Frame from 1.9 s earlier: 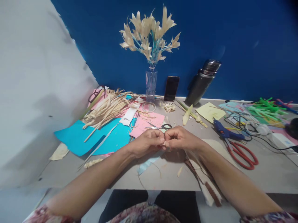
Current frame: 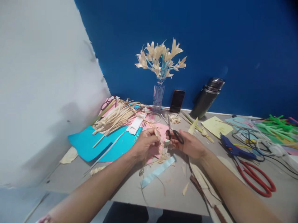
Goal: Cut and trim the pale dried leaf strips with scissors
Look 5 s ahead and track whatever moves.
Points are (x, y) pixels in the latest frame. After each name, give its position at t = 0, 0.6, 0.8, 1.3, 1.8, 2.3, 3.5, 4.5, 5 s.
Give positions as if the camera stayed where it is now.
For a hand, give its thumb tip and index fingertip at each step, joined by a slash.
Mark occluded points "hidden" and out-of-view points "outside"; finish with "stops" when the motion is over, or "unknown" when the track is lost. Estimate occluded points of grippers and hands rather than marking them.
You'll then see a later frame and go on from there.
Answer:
small black-handled scissors: (171, 133) (167, 142) (165, 144) (166, 145) (165, 145) (166, 146) (173, 139) (164, 144) (164, 144)
small pale dried leaf piece: (157, 134) (153, 126) (155, 129) (155, 130) (155, 130) (155, 130) (159, 130) (157, 132) (156, 132)
left hand: (164, 140)/(158, 139) (155, 127)/(151, 129) (155, 127)/(152, 129) (156, 128)/(154, 130) (155, 127)/(152, 130) (156, 127)/(152, 130) (158, 132)/(155, 134) (159, 139)/(156, 139) (158, 139)/(155, 138)
right hand: (176, 133)/(169, 134) (166, 147)/(165, 152) (165, 152)/(165, 156) (164, 152)/(168, 159) (163, 152)/(167, 159) (163, 154)/(170, 160) (169, 145)/(167, 149) (159, 152)/(163, 160) (160, 153)/(166, 160)

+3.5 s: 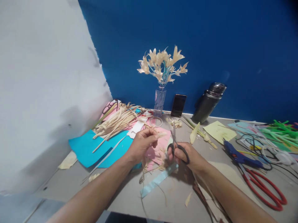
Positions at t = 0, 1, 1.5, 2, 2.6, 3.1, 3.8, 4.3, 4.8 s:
small black-handled scissors: (175, 144) (166, 150) (166, 150) (165, 151) (167, 152) (183, 138) (182, 139) (185, 141) (177, 141)
small pale dried leaf piece: (161, 135) (158, 137) (158, 137) (157, 137) (156, 137) (166, 149) (172, 148) (173, 153) (166, 141)
left hand: (160, 137)/(157, 139) (160, 145)/(157, 144) (159, 145)/(157, 144) (159, 144)/(156, 143) (158, 144)/(156, 143) (163, 152)/(161, 149) (173, 152)/(168, 154) (175, 155)/(171, 156) (168, 143)/(163, 144)
right hand: (170, 151)/(169, 155) (161, 158)/(164, 167) (161, 159)/(167, 167) (161, 160)/(167, 167) (163, 161)/(170, 168) (173, 147)/(171, 144) (172, 149)/(174, 145) (176, 151)/(175, 146) (172, 147)/(170, 149)

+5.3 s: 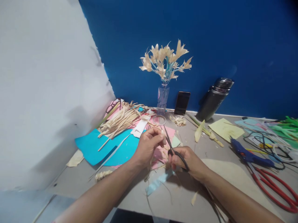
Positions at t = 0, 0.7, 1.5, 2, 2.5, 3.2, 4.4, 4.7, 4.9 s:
small black-handled scissors: (172, 150) (171, 151) (171, 152) (171, 151) (171, 151) (171, 152) (179, 143) (182, 143) (183, 142)
small pale dried leaf piece: (163, 134) (162, 136) (161, 138) (163, 136) (162, 137) (162, 138) (165, 140) (170, 144) (173, 143)
left hand: (165, 136)/(162, 138) (164, 138)/(161, 139) (163, 139)/(159, 139) (165, 135)/(161, 137) (165, 136)/(160, 138) (163, 139)/(160, 139) (167, 140)/(163, 140) (171, 141)/(167, 143) (175, 144)/(169, 146)
right hand: (170, 157)/(173, 167) (168, 159)/(175, 169) (166, 160)/(174, 170) (168, 158)/(174, 169) (168, 158)/(174, 170) (167, 159)/(175, 171) (170, 150)/(174, 155) (171, 150)/(173, 146) (171, 150)/(175, 147)

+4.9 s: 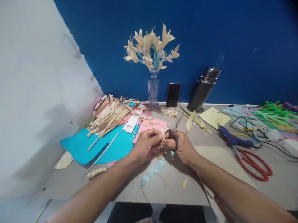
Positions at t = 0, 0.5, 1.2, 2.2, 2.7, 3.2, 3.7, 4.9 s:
small black-handled scissors: (173, 133) (169, 133) (178, 127) (176, 131) (177, 131) (201, 111) (208, 109) (181, 114)
small pale dried leaf piece: (163, 135) (160, 133) (163, 133) (168, 145) (167, 142) (160, 134) (173, 110) hidden
left hand: (165, 136)/(160, 138) (163, 133)/(157, 134) (161, 134)/(158, 136) (171, 144)/(164, 146) (168, 142)/(163, 145) (163, 132)/(157, 132) (174, 110)/(173, 109) (154, 164)/(153, 155)
right hand: (162, 142)/(165, 138) (161, 141)/(163, 142) (170, 136)/(169, 130) (169, 143)/(169, 139) (168, 144)/(168, 138) (198, 109)/(190, 115) (203, 104)/(197, 112) (182, 124)/(179, 120)

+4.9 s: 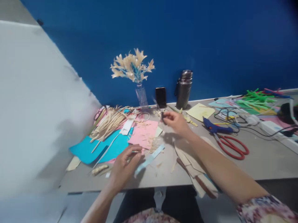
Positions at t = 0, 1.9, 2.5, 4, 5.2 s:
small black-handled scissors: (162, 114) hidden hidden (154, 128) (154, 128)
long pale dried leaf strip: hidden (146, 126) (152, 129) (150, 138) (151, 141)
left hand: (141, 155)/(142, 150) (140, 125)/(144, 126) (154, 131)/(151, 133) (145, 132)/(145, 134) (150, 129)/(147, 129)

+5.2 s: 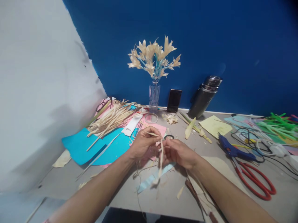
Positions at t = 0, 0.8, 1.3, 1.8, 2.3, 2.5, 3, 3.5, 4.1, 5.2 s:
long pale dried leaf strip: (162, 154) (161, 141) (166, 146) (171, 137) (176, 131) (173, 132) (178, 135) (177, 154) (176, 150) (185, 149)
left hand: (164, 138)/(158, 137) (166, 141)/(161, 144) (165, 143)/(161, 146) (154, 134)/(163, 129) (167, 141)/(164, 146) (165, 140)/(162, 145) (167, 145)/(168, 151) (162, 148)/(164, 155) (164, 147)/(166, 154) (157, 136)/(157, 137)
right hand: (164, 140)/(159, 148) (164, 143)/(167, 149) (168, 147)/(171, 151) (175, 137)/(172, 139) (183, 135)/(179, 134) (170, 139)/(172, 141) (169, 135)/(174, 146) (166, 145)/(166, 150) (164, 143)/(169, 152) (173, 136)/(173, 140)

